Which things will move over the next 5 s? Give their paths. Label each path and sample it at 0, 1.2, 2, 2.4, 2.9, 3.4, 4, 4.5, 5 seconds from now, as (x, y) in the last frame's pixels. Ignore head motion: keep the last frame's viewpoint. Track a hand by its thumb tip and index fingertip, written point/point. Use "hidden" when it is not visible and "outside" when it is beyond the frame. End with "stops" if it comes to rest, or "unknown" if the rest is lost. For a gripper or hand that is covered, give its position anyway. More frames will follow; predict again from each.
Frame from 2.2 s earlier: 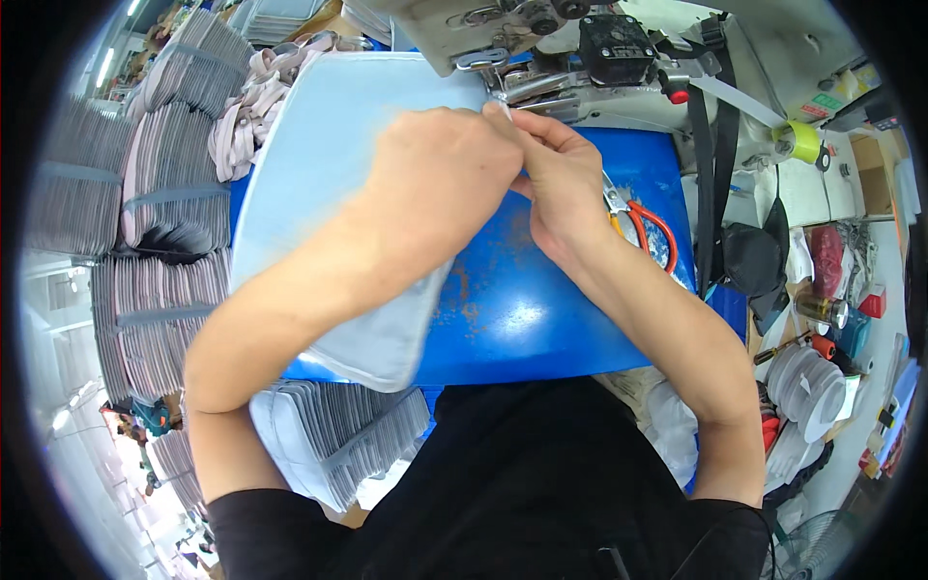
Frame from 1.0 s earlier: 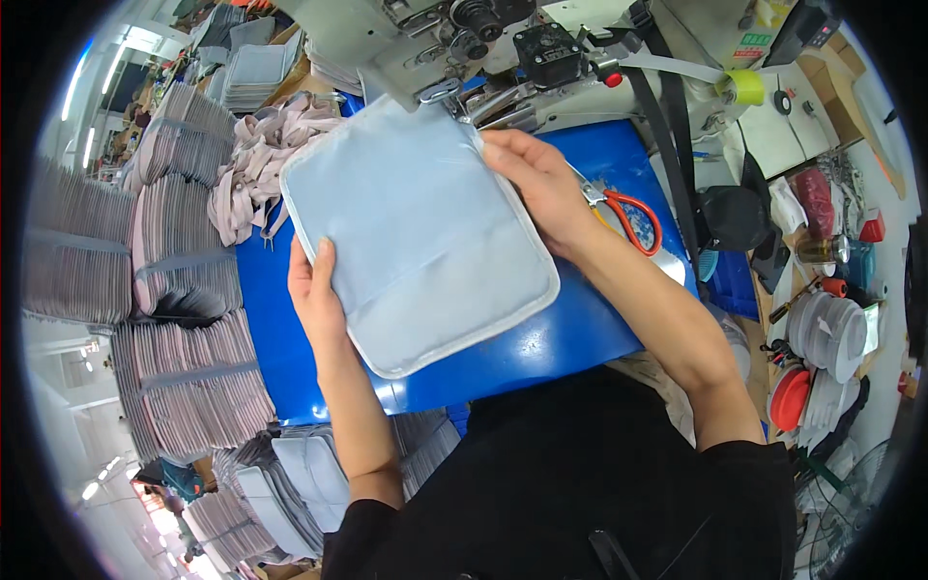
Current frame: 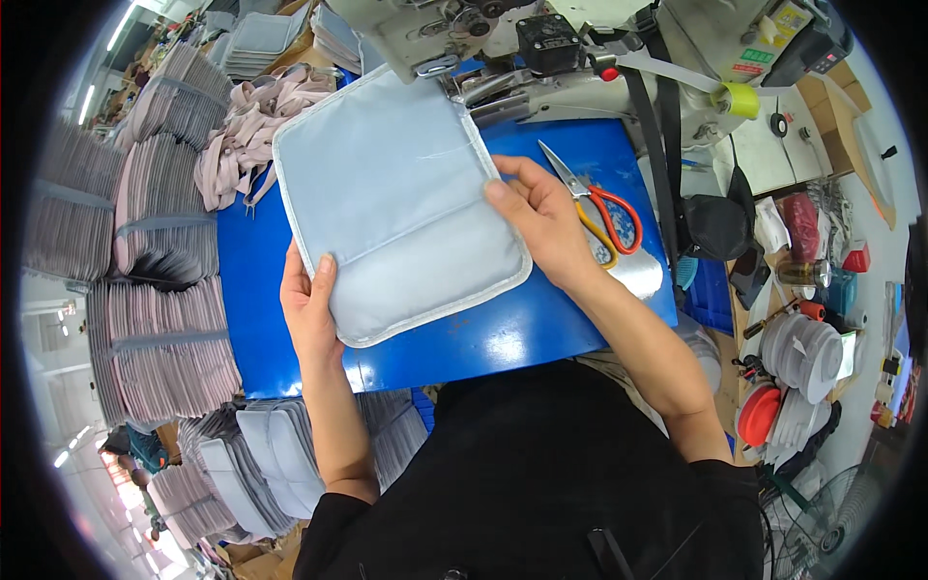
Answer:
light blue pouch with white binding: (399, 203) (384, 120) (394, 190) (398, 193) (412, 71) (379, 49) stops
red and yellow handled scissors: (592, 202) (592, 202) (592, 203) (534, 205) (567, 221) (563, 214) (539, 194) (537, 200) (525, 198)
pale pink zipper loop: hidden hidden hidden hidden hidden hidden hidden (218, 168) (147, 261)
left hand: (328, 256)/(316, 226) (295, 155)/(298, 134) (334, 243)/(325, 226) (337, 241)/(330, 224) (351, 84)/(344, 68) (420, 139)/(417, 117) (273, 201)/(268, 193) (210, 183)/(209, 188) (74, 242)/(80, 235)

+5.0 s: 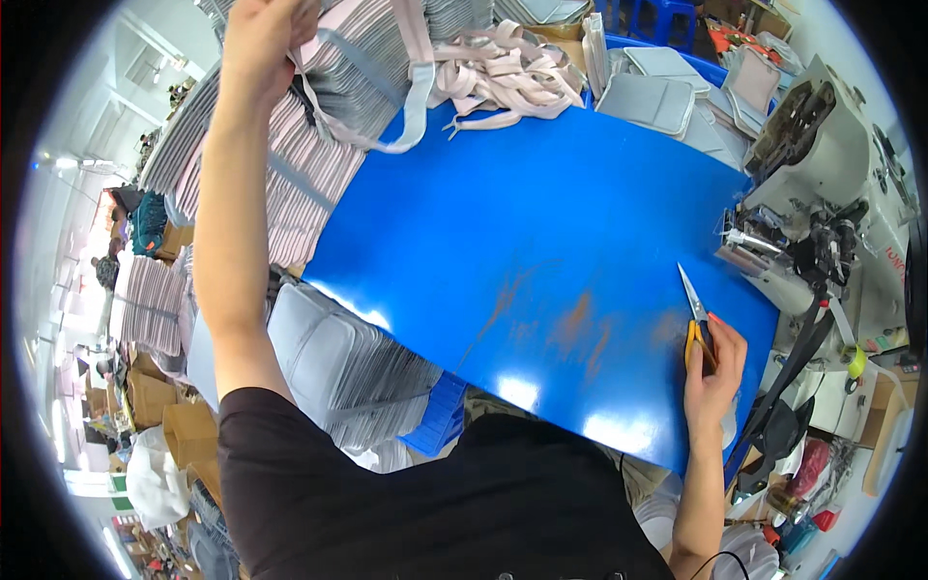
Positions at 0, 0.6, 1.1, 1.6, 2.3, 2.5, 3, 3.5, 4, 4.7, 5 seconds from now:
pale pink zipper loop: (370, 80) (519, 264) (523, 233) (541, 258) (593, 294) (597, 210) (651, 320) (635, 315) (646, 323) hidden hidden
blue-grey panel with mesh pocket: hidden hidden hidden (197, 95) (558, 282) (574, 328) (601, 367) (583, 360) (579, 360) (648, 290) (651, 286)
left hand: outside (452, 68)/(477, 78) (568, 342)/(577, 331) (167, 135)/(154, 122) (513, 328)/(548, 300) (607, 417)/(632, 404) (630, 312)/(625, 284) (599, 275)/(591, 260) (607, 267)/(596, 255) (705, 186)/(699, 181) (707, 181)/(707, 177)
right hand: (697, 344)/(709, 320) (577, 346)/(590, 301) (576, 285)/(583, 273) (631, 325)/(624, 286) (643, 344)/(632, 330) (629, 342)/(617, 342) (637, 352)/(648, 346) (626, 357)/(636, 347) (628, 364)/(630, 351) (716, 275)/(703, 268) (722, 267)/(707, 259)

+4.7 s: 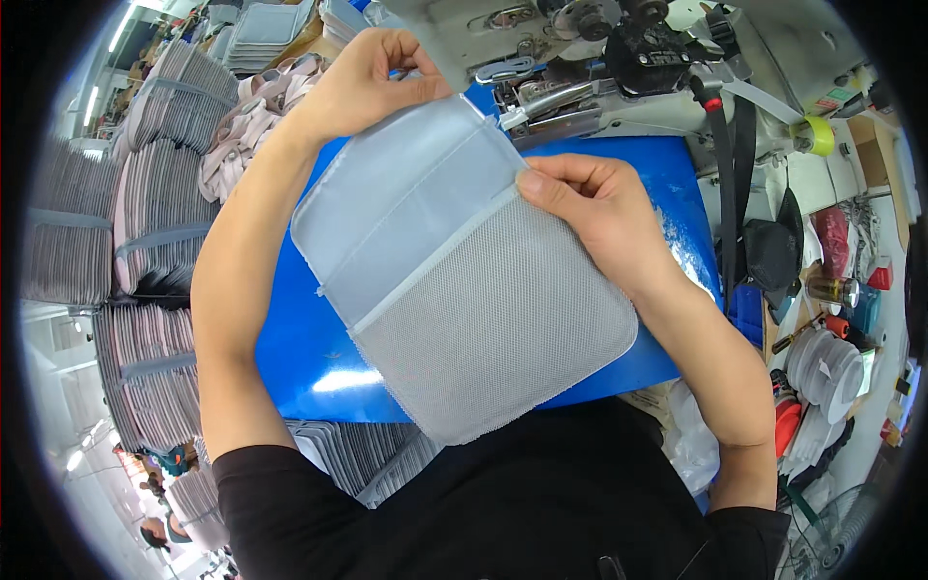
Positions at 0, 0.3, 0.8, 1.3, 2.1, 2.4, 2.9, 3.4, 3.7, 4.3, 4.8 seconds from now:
pale pink zipper loop: hidden hidden hidden hidden (507, 234) (509, 215) (372, 174) (560, 283) (525, 231) (522, 216) (541, 215)
blue-grey panel with mesh pocket: (457, 261) (459, 252) (457, 230) (443, 185) (383, 86) (345, 103) (489, 209) (429, 199) (418, 129) (344, 236) (521, 310)
left hand: (448, 89)/(440, 89) (449, 80)/(450, 74) (436, 57)/(431, 24) (429, 302)/(492, 240) (384, 156)/(470, 126) (413, 172)/(476, 125) (535, 240)/(532, 161) (437, 290)/(524, 240) (409, 202)/(502, 163) (431, 180)/(480, 128) (552, 223)/(546, 168)
right hand: (523, 183)/(513, 178) (524, 168)/(512, 163) (528, 141)/(517, 142) (540, 155)/(515, 150) (515, 158)/(500, 145) (515, 155)/(501, 144) (529, 172)/(510, 158) (550, 222)/(530, 174) (525, 175)/(505, 141) (515, 156)/(501, 141) (521, 167)/(507, 147)

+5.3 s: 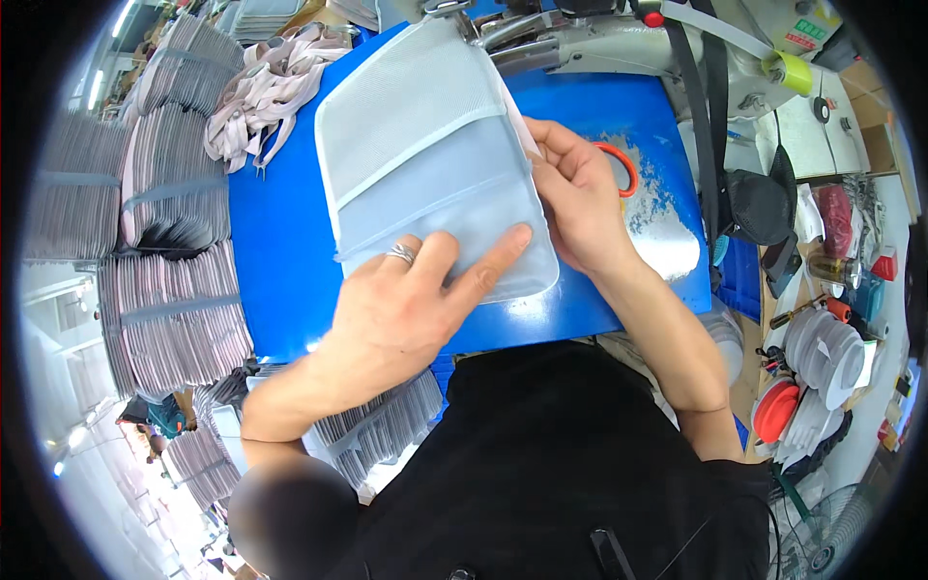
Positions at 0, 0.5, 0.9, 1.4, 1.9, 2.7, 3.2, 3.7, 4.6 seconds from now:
pale pink zipper loop: (522, 130) (477, 190) (455, 155) (499, 182) (511, 130) (474, 184) hidden hidden (464, 110)
blue-grey panel with mesh pocket: (432, 167) (407, 85) (422, 48) (380, 127) (409, 124) (419, 101) (403, 132) (383, 71) (388, 137)
left hand: (446, 289)/(517, 237) (404, 162)/(487, 114) (390, 78)/(451, 49) (444, 102)/(471, 60) (498, 206)/(500, 110) (435, 166)/(437, 127) (488, 200)/(519, 162) (476, 110)/(490, 82) (408, 92)/(459, 63)
right hand: (518, 149)/(496, 125) (503, 121)/(483, 97) (486, 84)/(476, 73) (486, 84)/(478, 73) (514, 141)/(511, 98) (488, 127)/(494, 95) (514, 175)/(504, 160) (488, 82)/(482, 73) (483, 91)/(482, 82)

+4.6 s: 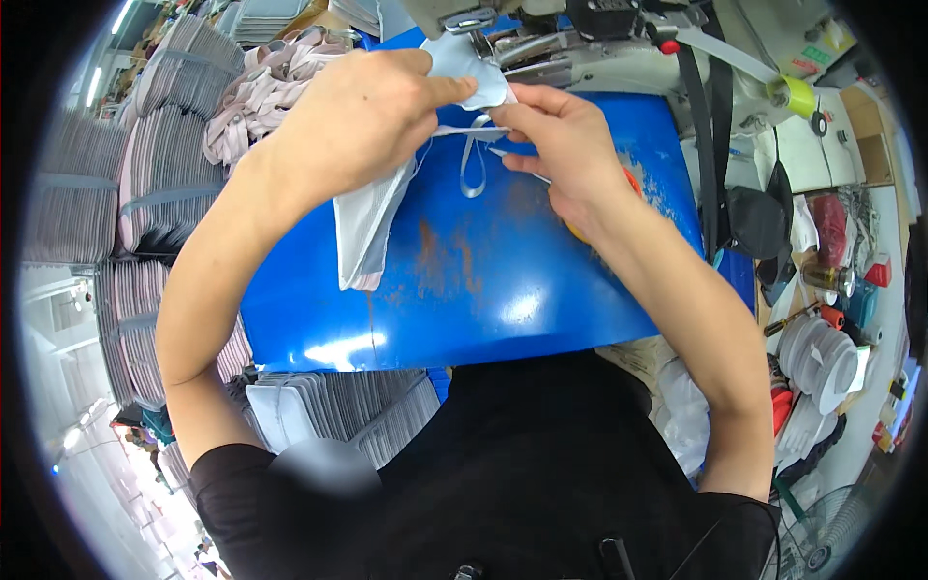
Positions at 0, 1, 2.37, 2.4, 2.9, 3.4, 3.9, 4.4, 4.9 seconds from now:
blue-grey panel with mesh pocket: (399, 152) (411, 174) (446, 181) (441, 179) (435, 175) (415, 161) (392, 85) (384, 80) (353, 189)
left hand: (421, 108)/(473, 80) (476, 115)/(482, 90) (372, 196)/(348, 160) (367, 195)/(346, 159) (340, 193)/(329, 154) (321, 160)/(307, 122) (299, 85)/(286, 57) (322, 105)/(336, 93) (308, 231)/(315, 217)
right hand: (495, 109)/(492, 98) (499, 86)/(491, 86) (564, 78)/(538, 97) (592, 71)/(560, 89) (575, 102)/(559, 114) (530, 153)/(506, 137) (711, 48)/(705, 17) unknown

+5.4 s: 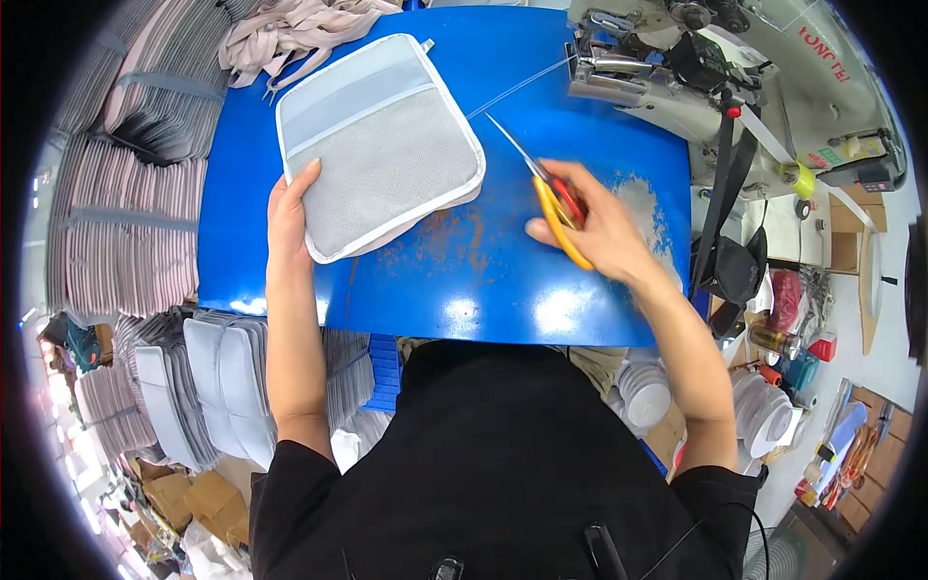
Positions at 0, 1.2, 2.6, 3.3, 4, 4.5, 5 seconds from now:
red and yellow handled scissors: (545, 186) (644, 223) stops
blue-grey panel with mesh pocket: (377, 148) (474, 235) (428, 192) (447, 154) (328, 331) (326, 327) hidden
plain blue-grey fabric panel: hidden hidden (450, 333) (447, 247) (440, 299) (445, 298) (469, 198)
left hand: (315, 163)/(322, 154) (457, 236)/(437, 215) (362, 249)/(371, 256) (390, 146)/(389, 143) (373, 230)/(348, 232) (376, 222)/(356, 229) (482, 52)/(459, 49)
right hand: (534, 229)/(548, 170) (537, 157)/(551, 139) (554, 254)/(547, 231) (489, 170)/(497, 164) (529, 235)/(571, 227) (540, 239)/(584, 230) (555, 179)/(554, 187)

